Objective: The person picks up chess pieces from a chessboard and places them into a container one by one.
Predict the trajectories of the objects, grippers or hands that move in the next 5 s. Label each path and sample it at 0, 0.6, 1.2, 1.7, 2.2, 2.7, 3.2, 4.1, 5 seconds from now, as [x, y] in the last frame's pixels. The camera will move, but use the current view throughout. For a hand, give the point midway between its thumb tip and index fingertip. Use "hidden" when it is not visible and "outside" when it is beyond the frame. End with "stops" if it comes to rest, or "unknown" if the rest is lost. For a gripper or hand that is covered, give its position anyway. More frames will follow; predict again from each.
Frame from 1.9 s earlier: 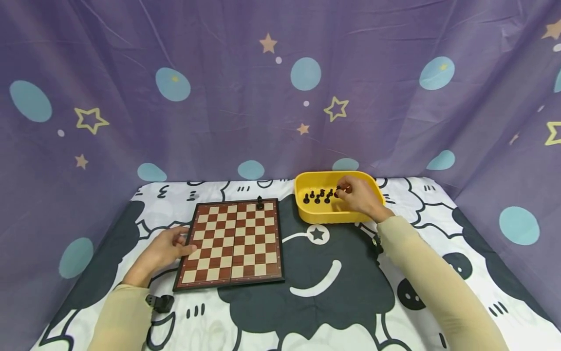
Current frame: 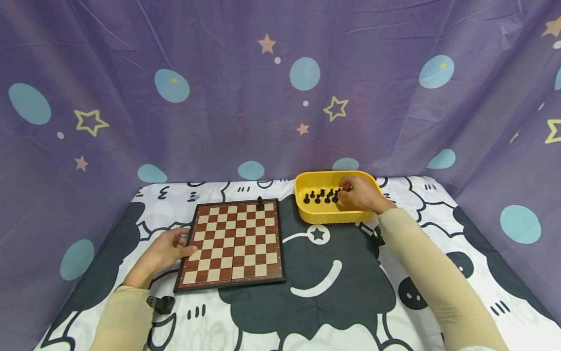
right hand: [333, 191] [330, 195] [320, 200] [306, 204] [287, 204] [270, 201] [261, 199] [251, 200] [251, 199]

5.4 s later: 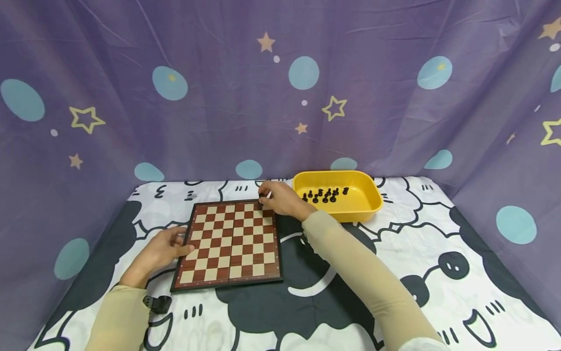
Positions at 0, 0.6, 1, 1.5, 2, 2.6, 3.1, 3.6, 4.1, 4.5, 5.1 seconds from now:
black chess piece: [261, 202] [270, 207] [280, 214] [300, 208] [320, 202] [338, 196] stops
right hand: [252, 197] [261, 206] [270, 213] [293, 205] [313, 199] [328, 193] [335, 190] [335, 191] [336, 192] [338, 191] [343, 192]

